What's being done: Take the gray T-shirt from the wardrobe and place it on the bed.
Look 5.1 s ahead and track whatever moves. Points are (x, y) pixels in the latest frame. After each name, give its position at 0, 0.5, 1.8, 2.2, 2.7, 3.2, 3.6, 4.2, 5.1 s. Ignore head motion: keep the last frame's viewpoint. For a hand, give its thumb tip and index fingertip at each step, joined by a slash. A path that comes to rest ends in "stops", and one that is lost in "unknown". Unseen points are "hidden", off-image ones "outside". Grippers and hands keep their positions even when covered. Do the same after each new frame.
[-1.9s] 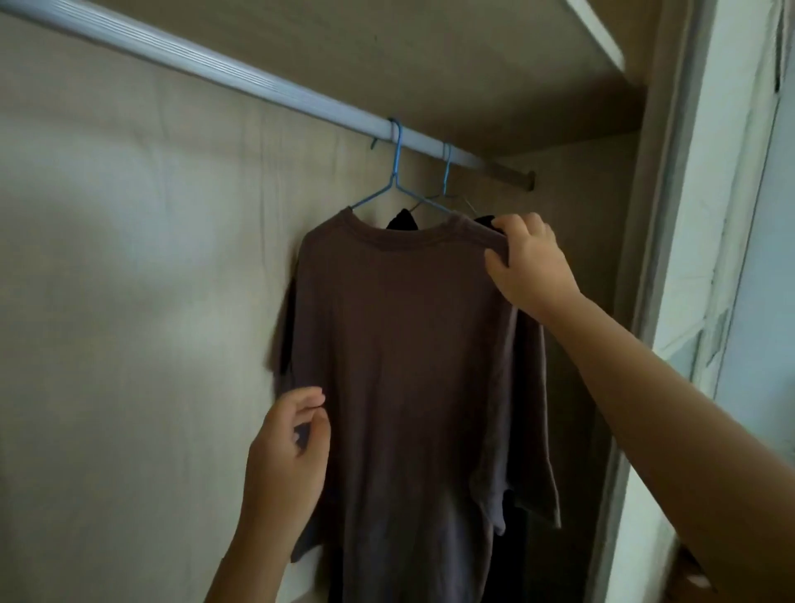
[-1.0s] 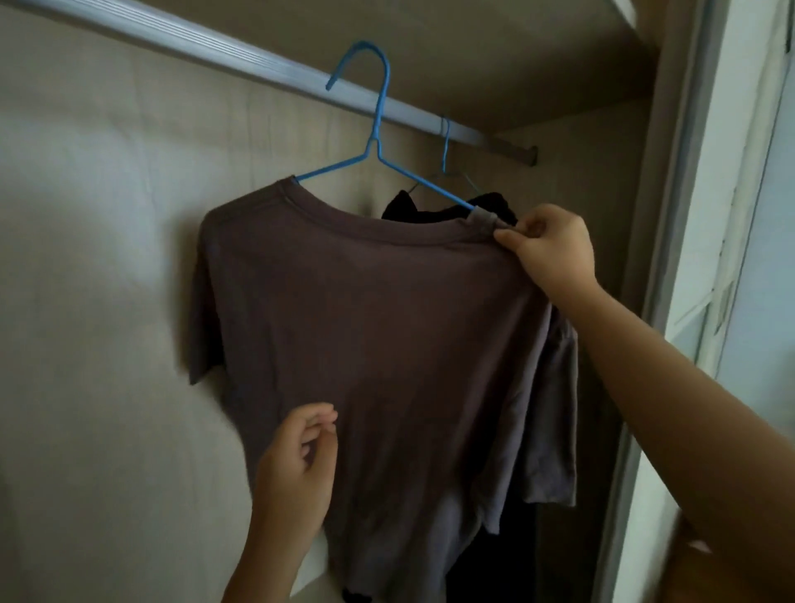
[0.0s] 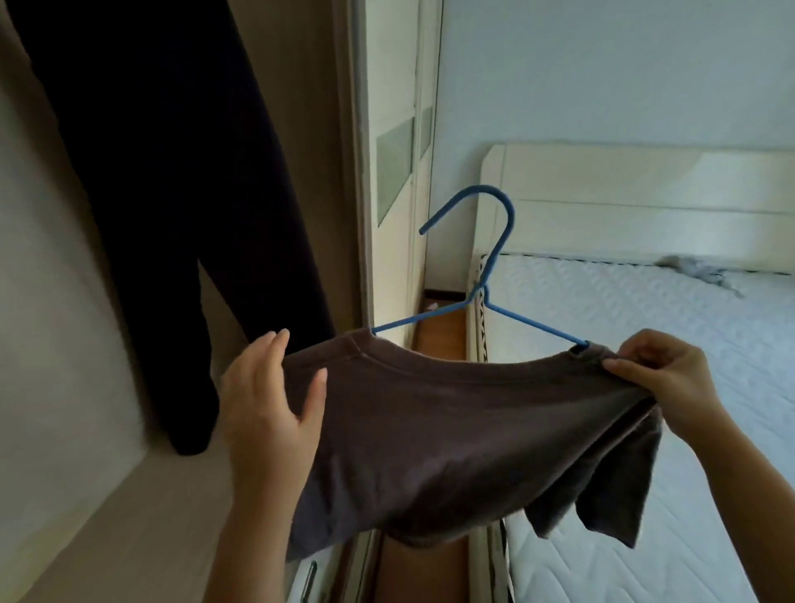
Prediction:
gray T-shirt on blue hanger: (441, 448) (481, 581) hidden hidden hidden outside outside outside outside
left hand: (314, 364)/(280, 335) (384, 494)/(390, 503) unknown
right hand: (587, 361)/(614, 365) (632, 471)/(643, 467) unknown

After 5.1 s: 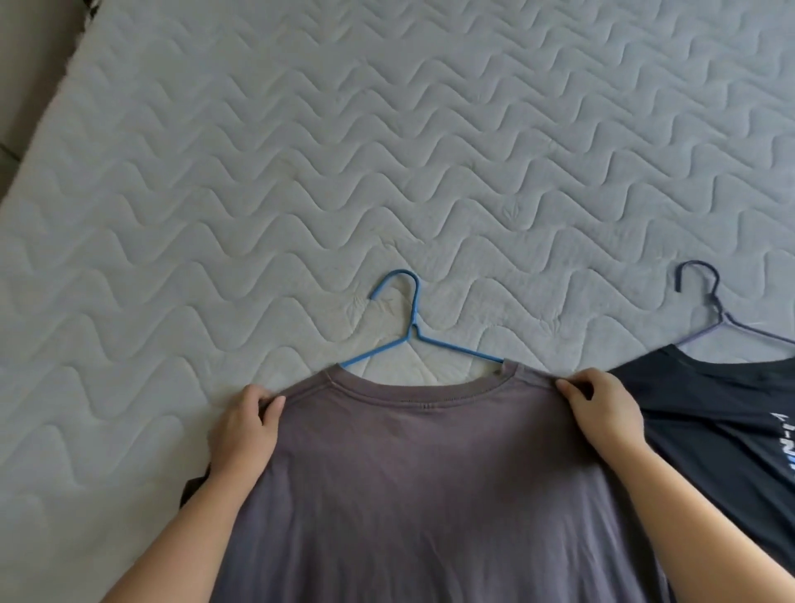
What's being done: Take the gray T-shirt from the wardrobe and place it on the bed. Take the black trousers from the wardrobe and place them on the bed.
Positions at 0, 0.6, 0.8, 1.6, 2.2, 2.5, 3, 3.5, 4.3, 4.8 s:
gray T-shirt on blue hanger: (429, 535) outside stops
left hand: (275, 397)/(265, 400) outside outside unknown
right hand: (560, 379)/(565, 383) outside outside unknown

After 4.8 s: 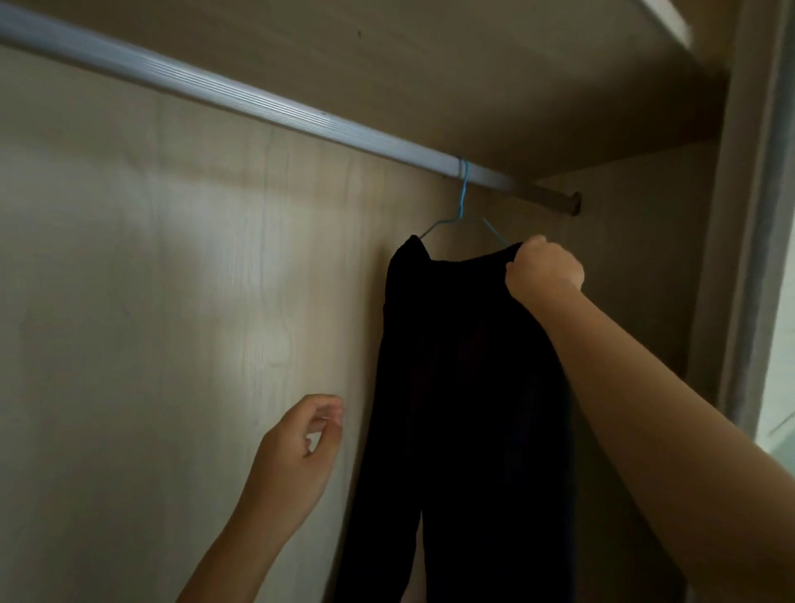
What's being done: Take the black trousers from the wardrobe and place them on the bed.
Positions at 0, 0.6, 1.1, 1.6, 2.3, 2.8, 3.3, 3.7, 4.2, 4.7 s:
black trousers on blue hanger: (466, 454) (457, 450) (433, 442) (445, 561) outside outside hidden hidden hidden hidden
left hand: (340, 414)/(353, 407) (345, 399)/(357, 390) (323, 397)/(335, 379) (337, 400)/(323, 361) outside/(413, 596) outside unknown
right hand: (515, 262)/(537, 252) (517, 227)/(539, 225) (502, 217)/(528, 218) (558, 359)/(575, 371) outside unknown

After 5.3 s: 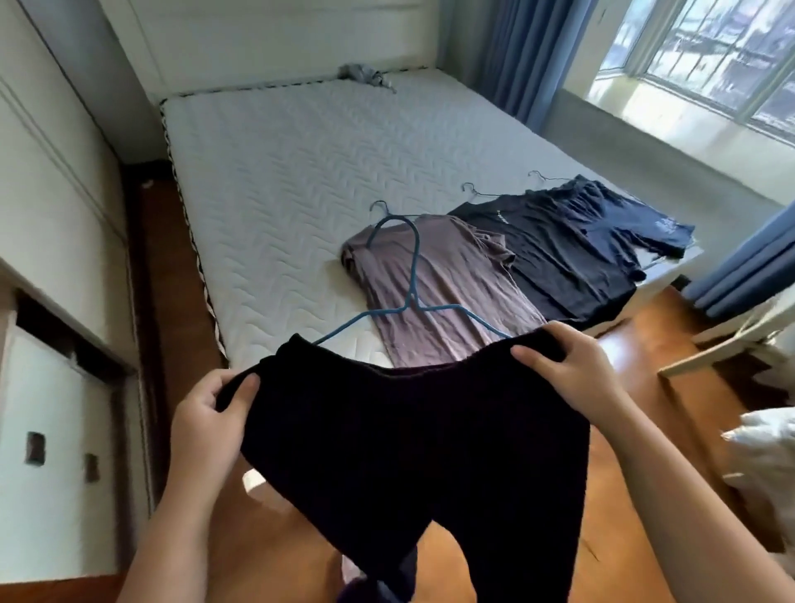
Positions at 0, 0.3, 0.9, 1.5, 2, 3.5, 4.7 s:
black trousers on blue hanger: (422, 472) (386, 384) (356, 337) (346, 347) (343, 348) (327, 355) (347, 339)
left hand: (255, 374)/(267, 378) (246, 325)/(252, 328) (215, 229)/(216, 236) (207, 228)/(208, 234) (203, 234)/(203, 242) (246, 274)/(244, 283) (286, 350)/(289, 347)
right hand: (509, 347)/(526, 348) (454, 286)/(466, 282) (387, 194)/(390, 188) (369, 211)/(390, 213) (385, 213)/(375, 203) (347, 246)/(355, 250) (445, 338)/(448, 339)

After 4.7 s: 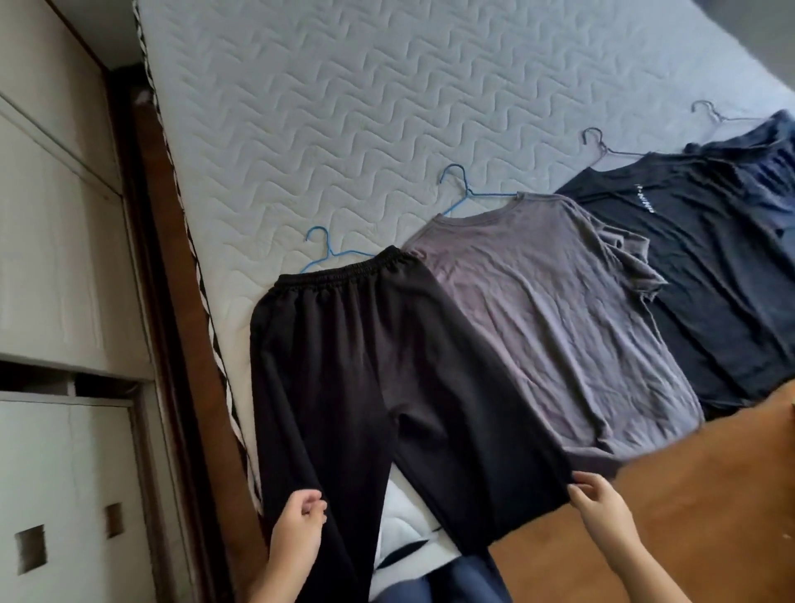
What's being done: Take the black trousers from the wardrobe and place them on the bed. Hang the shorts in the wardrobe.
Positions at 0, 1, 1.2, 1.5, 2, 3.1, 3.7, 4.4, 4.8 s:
navy shorts on purple hanger: (764, 168) (764, 168) (764, 168) (764, 168) (764, 168) (764, 168) (764, 168) (775, 170) outside
left hand: (321, 505)/(325, 498) (545, 578)/(554, 588) outside outside outside outside (745, 148)/(729, 151) (686, 152)/(667, 151) (745, 124)/(746, 126)
right hand: (568, 490)/(569, 482) outside outside outside outside outside outside (775, 127)/(778, 126) outside

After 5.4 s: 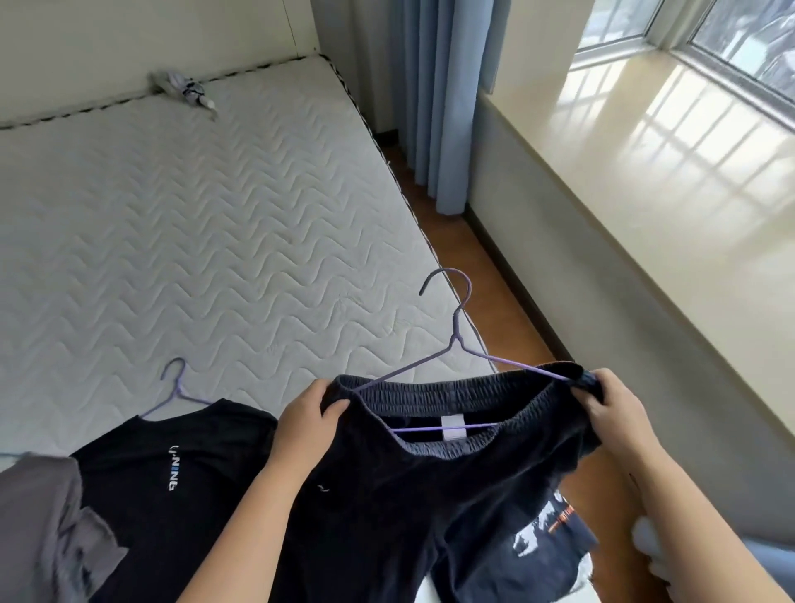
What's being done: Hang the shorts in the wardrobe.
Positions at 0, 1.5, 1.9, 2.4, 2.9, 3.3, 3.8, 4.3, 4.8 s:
navy shorts on purple hanger: (441, 510) outside hidden hidden hidden hidden hidden hidden outside
right hand: (575, 389)/(580, 388) outside unknown

